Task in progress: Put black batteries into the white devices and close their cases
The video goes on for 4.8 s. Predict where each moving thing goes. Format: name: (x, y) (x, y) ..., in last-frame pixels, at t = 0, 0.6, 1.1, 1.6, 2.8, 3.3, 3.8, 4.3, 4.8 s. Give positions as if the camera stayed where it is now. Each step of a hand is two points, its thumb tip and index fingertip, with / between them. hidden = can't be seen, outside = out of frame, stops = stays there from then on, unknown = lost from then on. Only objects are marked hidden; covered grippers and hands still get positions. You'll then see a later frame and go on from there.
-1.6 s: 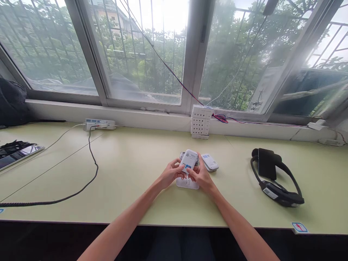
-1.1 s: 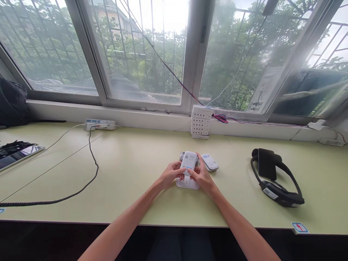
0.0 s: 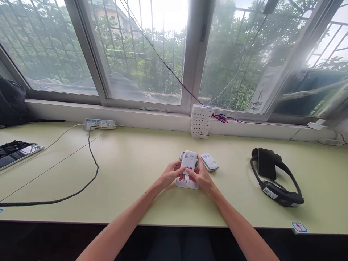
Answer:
white device with closed case: (189, 162) (189, 162) (189, 163) (190, 163) (189, 163) (189, 162) (188, 164) (188, 171) (186, 174)
right hand: (187, 168)/(193, 155) (187, 169)/(192, 155) (187, 168)/(191, 158) (187, 168)/(190, 160) (187, 171)/(190, 160) (187, 170)/(191, 161) (191, 164)/(191, 160) (191, 164)/(191, 162) (192, 163)/(189, 165)

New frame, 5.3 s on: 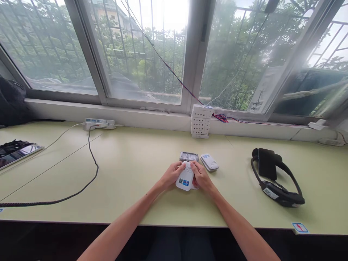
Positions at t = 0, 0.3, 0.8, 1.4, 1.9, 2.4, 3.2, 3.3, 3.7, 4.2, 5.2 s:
white device with closed case: (185, 176) (186, 177) (186, 178) (186, 175) (187, 165) (191, 162) (209, 158) stops
left hand: (187, 164)/(187, 169) (187, 164)/(187, 170) (186, 164)/(187, 170) (185, 162)/(186, 168) (182, 161)/(178, 163) (183, 160)/(182, 160) (181, 159)/(181, 164) (181, 159)/(181, 164) (182, 159)/(181, 166) (180, 158)/(181, 166) (177, 159)/(176, 160)
right hand: (191, 163)/(188, 167) (191, 164)/(188, 168) (191, 163)/(187, 169) (192, 163)/(189, 163) (186, 171)/(188, 158) (190, 167)/(192, 157) (205, 158)/(212, 155) (205, 158)/(212, 155) (207, 158)/(208, 156) (197, 165)/(192, 161) (198, 166)/(193, 163)

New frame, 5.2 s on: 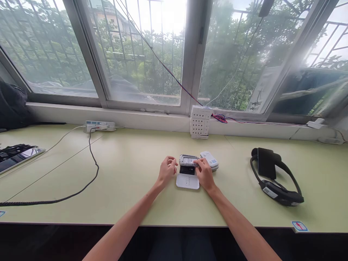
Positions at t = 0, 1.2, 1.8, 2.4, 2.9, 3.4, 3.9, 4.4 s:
white device with open battery bay: (188, 161) (176, 162) (175, 162) (175, 162) (174, 162) (174, 162) (172, 161) (178, 165)
left hand: (177, 159)/(176, 161) (168, 156)/(170, 158) (167, 156)/(170, 158) (165, 156)/(169, 158) (166, 156)/(169, 158) (165, 156)/(168, 158) (163, 157)/(166, 158) (171, 159)/(173, 160)
right hand: (198, 166)/(192, 163) (192, 168)/(189, 165) (188, 173)/(186, 165) (187, 174)/(186, 165) (188, 172)/(186, 162) (189, 169)/(186, 169) (192, 167)/(189, 168) (193, 166)/(189, 164)

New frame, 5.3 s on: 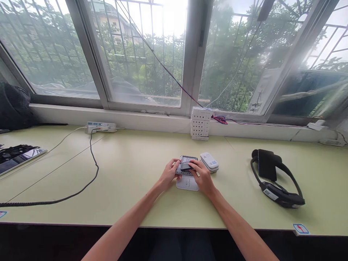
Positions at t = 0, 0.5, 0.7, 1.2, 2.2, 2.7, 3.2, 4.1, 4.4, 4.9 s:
right hand: (192, 169)/(187, 164) (192, 171)/(186, 164) (192, 172)/(186, 164) (192, 173)/(186, 164) (195, 167)/(192, 159) stops

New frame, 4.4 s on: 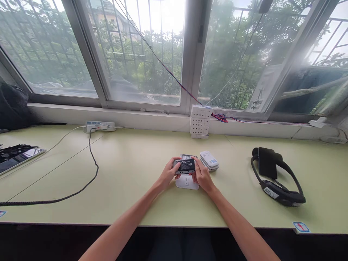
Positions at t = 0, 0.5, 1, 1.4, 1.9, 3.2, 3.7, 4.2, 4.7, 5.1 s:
left hand: (181, 162)/(182, 160) (182, 163)/(183, 160) (182, 163)/(183, 160) (182, 162)/(183, 160) (184, 163)/(184, 162) (185, 164)/(185, 167) stops
right hand: (196, 163)/(190, 158) (195, 164)/(189, 158) (194, 163)/(189, 158) (193, 163)/(190, 157) (189, 168)/(191, 156) (188, 167)/(188, 164) (188, 168)/(189, 165) stops

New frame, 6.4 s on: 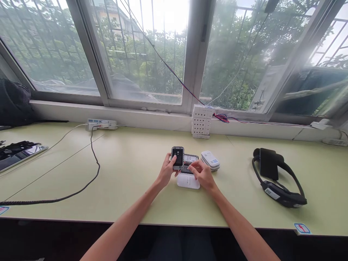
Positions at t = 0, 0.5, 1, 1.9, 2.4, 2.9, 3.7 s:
white back cover: (189, 181) (186, 180) (186, 179) (187, 179) (190, 168) (191, 167) (188, 170)
left hand: (177, 155)/(176, 157) (173, 154)/(175, 157) (173, 154)/(176, 157) (170, 153)/(177, 156) (170, 153)/(174, 155) (176, 155)/(179, 161) (184, 162)/(181, 160)
right hand: (190, 166)/(191, 168) (182, 188)/(180, 175) (183, 186)/(180, 174) (185, 174)/(182, 175) (193, 163)/(192, 166) (195, 161)/(193, 162) (190, 164)/(192, 161)

